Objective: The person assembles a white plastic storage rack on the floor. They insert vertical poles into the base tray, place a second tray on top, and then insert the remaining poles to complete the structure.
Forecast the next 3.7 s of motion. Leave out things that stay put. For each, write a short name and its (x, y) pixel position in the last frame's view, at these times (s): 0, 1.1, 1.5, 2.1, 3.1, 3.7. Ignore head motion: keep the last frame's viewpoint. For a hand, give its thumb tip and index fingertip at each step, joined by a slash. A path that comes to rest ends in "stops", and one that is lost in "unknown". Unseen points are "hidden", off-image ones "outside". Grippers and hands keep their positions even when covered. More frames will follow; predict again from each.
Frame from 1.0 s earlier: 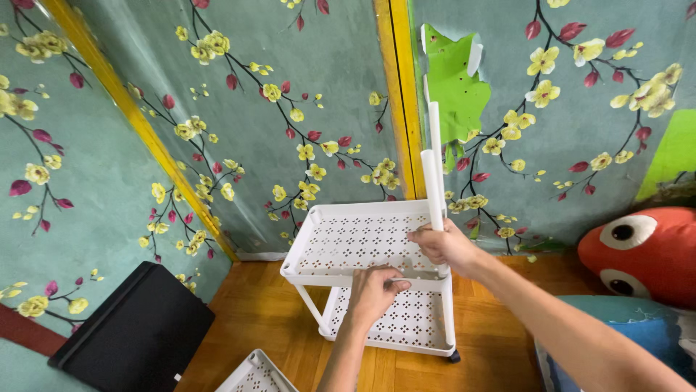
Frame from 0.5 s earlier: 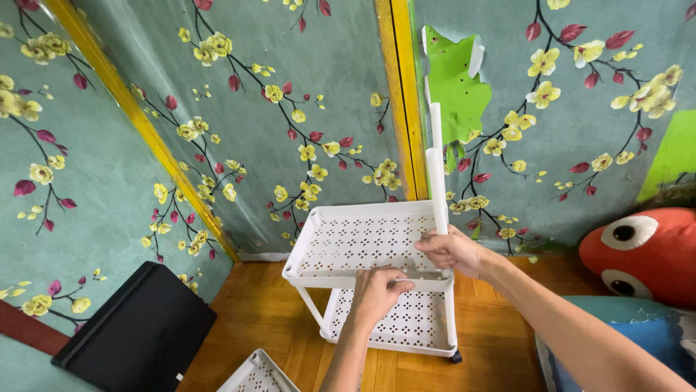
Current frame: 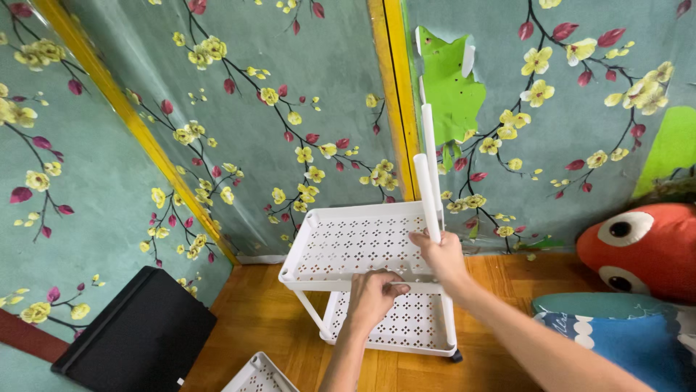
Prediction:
right hand: (411, 236)/(425, 251) (423, 236)/(423, 253) (412, 246)/(437, 249) (414, 240)/(439, 245) (420, 229)/(418, 244) (418, 225)/(417, 245)

